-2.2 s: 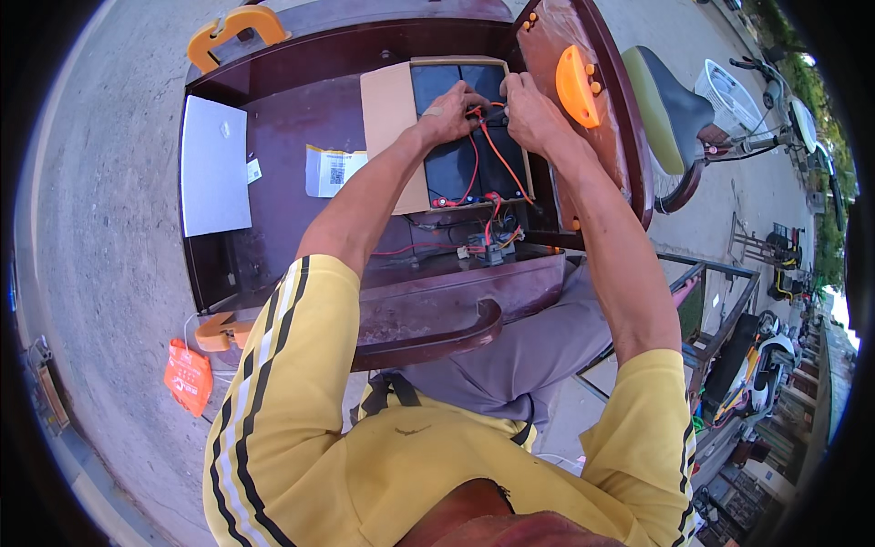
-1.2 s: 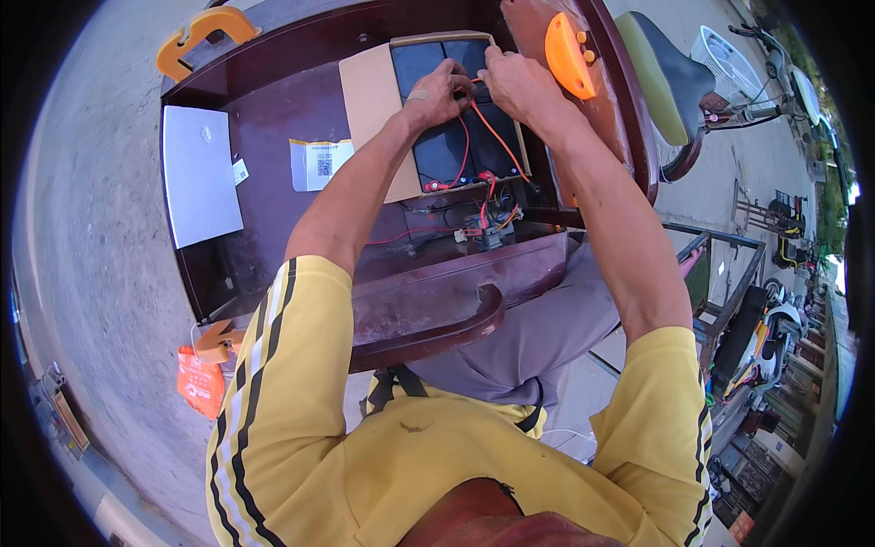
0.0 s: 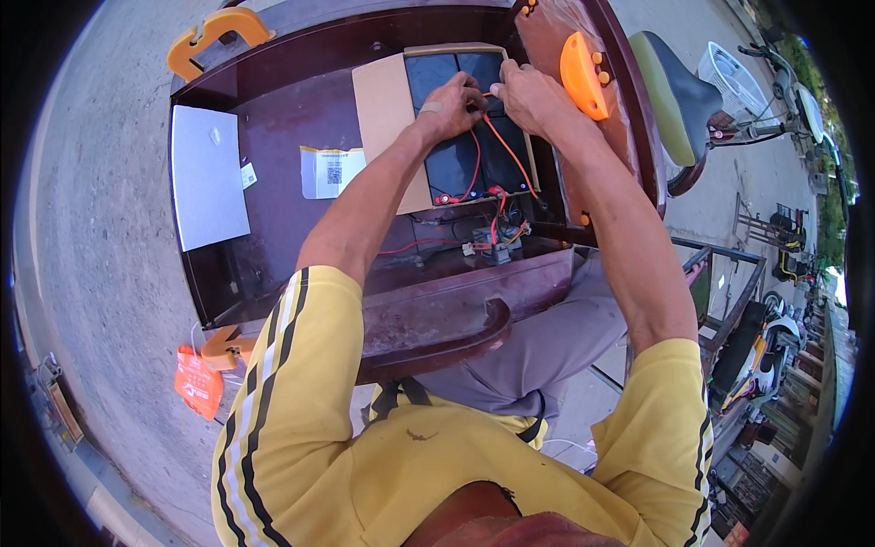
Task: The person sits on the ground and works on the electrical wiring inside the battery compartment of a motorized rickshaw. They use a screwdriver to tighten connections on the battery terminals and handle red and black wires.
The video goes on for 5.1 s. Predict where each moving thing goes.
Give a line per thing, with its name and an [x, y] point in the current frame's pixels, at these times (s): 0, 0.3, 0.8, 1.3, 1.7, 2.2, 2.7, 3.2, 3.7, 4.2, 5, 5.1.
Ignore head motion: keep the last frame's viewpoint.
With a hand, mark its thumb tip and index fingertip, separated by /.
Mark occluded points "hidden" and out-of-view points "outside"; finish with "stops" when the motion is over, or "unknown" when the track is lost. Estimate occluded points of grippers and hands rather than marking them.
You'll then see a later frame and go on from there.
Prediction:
long orange battery wire: [511, 153] [510, 154] [515, 151] [516, 149] [517, 150] [524, 142] [528, 144] [528, 144] [531, 147] [533, 155] [534, 159] [526, 148]
right hand: [504, 92]/[507, 75] [508, 94]/[508, 77] [500, 93]/[505, 80] [502, 93]/[507, 78] [511, 95]/[512, 75] [504, 97]/[506, 80] [498, 92]/[503, 81] [495, 97]/[500, 88] [501, 103]/[509, 101] [510, 108]/[512, 108] [495, 104]/[497, 94] [495, 98]/[497, 90]

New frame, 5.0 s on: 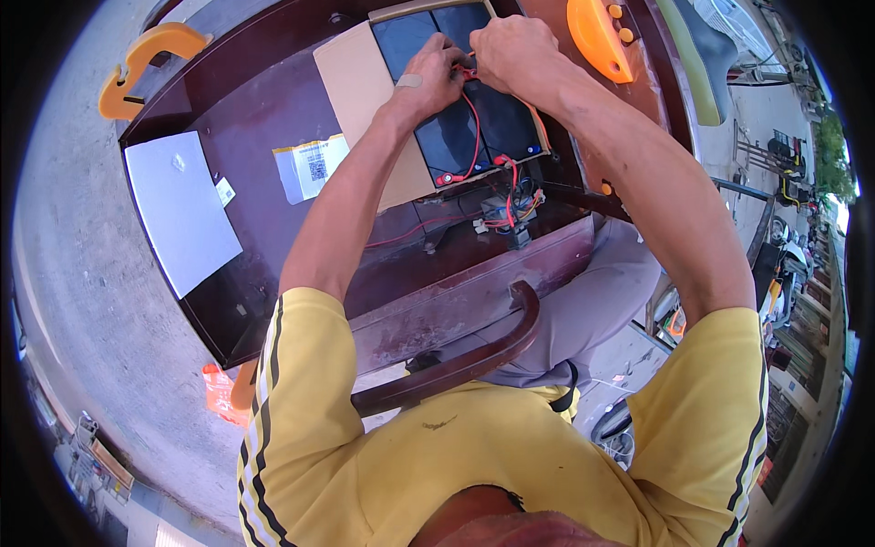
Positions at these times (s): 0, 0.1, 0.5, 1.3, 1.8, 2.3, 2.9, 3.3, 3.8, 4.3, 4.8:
black-handled screwdriver: [469, 64] [469, 66] [495, 115] [548, 197] [626, 244] [671, 352] [636, 346] [639, 328] [615, 253] [568, 136] [545, 148]
long orange battery wire: [533, 115] [523, 104] [485, 85] [490, 93] hidden hidden [459, 79] [504, 97] [509, 104] [493, 81] [509, 106]
left hand: [460, 76]/[464, 62] [460, 74]/[465, 61] [453, 68]/[456, 61] [442, 66]/[450, 64] [404, 56]/[400, 48] [399, 48]/[400, 38] [422, 57]/[387, 33] [496, 99]/[512, 86] [516, 113]/[518, 106] [519, 135]/[525, 128] [229, 139]/[225, 135]
right hand: [487, 65]/[486, 53] [485, 58]/[485, 47] [512, 130]/[521, 122] [551, 215]/[554, 202] [619, 259]/[632, 252] [674, 342]/[656, 339] [638, 335]/[620, 338] [642, 317]/[627, 309] [607, 262]/[606, 242] [554, 148]/[551, 144] [540, 162]/[539, 154]

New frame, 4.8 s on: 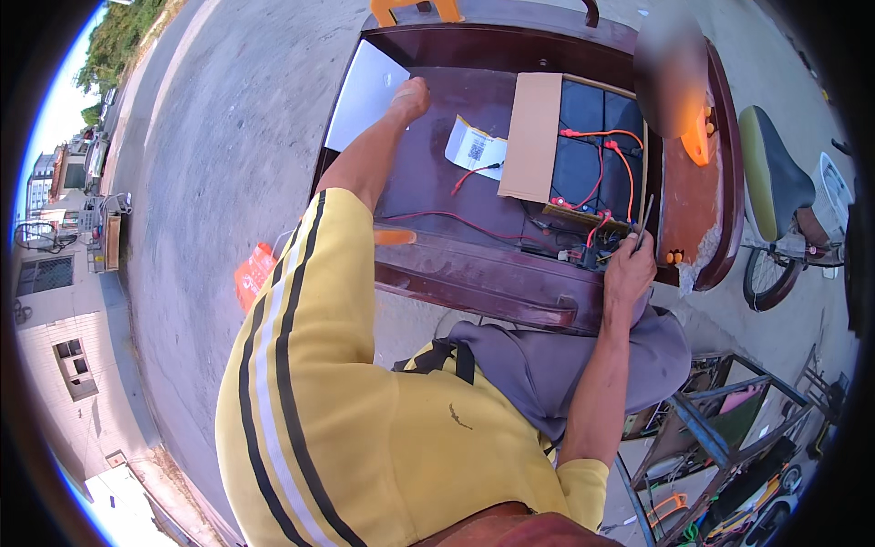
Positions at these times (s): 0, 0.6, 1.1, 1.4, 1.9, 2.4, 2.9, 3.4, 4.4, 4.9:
black-handled screwdriver: [643, 228] [636, 231] [635, 227] [632, 223] [639, 214] [638, 222] [634, 220] [631, 216] [652, 251] [644, 243]
left hand: [433, 93]/[431, 91] [406, 126]/[406, 118] [424, 121]/[425, 116] [497, 79]/[497, 79] [616, 201]/[619, 198] [617, 210]/[621, 204] [609, 211]/[615, 208] [608, 218]/[615, 216] [632, 219]/[641, 222] [632, 216]/[640, 221]
right hand: [634, 235]/[637, 232] [625, 234]/[631, 236] [622, 232]/[627, 229] [616, 227]/[623, 221] [617, 220]/[622, 213] [620, 221]/[627, 214] [617, 223]/[627, 217] [615, 226]/[632, 224] [651, 265]/[662, 255] [643, 255]/[653, 243]

